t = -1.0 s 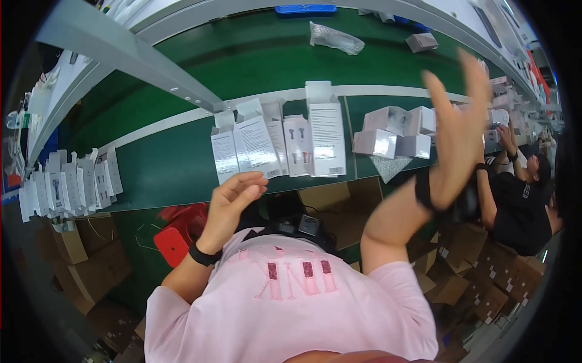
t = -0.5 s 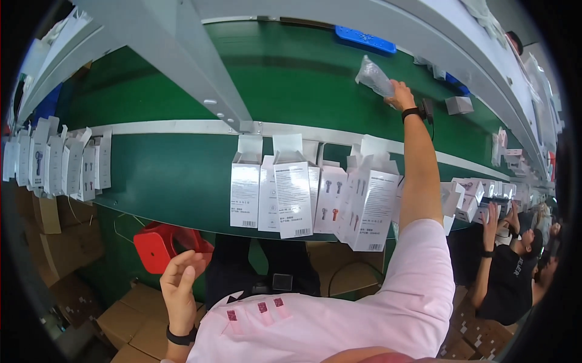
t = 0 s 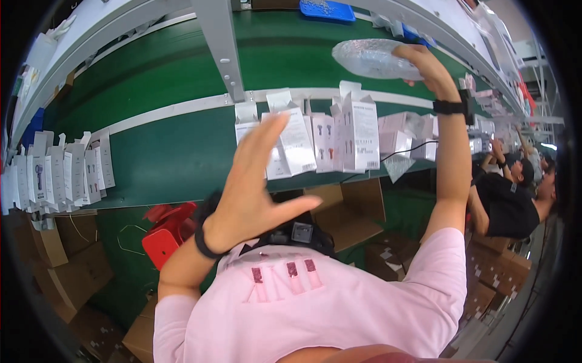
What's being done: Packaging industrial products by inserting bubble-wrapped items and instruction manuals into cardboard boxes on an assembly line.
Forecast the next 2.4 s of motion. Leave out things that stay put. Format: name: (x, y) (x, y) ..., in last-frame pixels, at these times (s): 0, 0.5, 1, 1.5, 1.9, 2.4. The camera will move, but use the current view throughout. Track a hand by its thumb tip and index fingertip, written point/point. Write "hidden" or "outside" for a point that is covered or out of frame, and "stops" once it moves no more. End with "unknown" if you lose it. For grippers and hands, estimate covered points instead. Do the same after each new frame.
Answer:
bubble-wrapped light blue product: (375, 59) (161, 183) (139, 160) (155, 131) (201, 178) (305, 181)
left hand: (306, 184)/(286, 115) (188, 204)/(217, 168) (170, 192)/(183, 154) (164, 157)/(140, 129) (201, 210)/(209, 170) (262, 148)/(241, 130)
right hand: (394, 54)/(392, 62) (220, 223)/(194, 212) (173, 184)/(150, 170) (184, 172)/(147, 146) (205, 204)/(255, 142) (324, 168)/(324, 152)

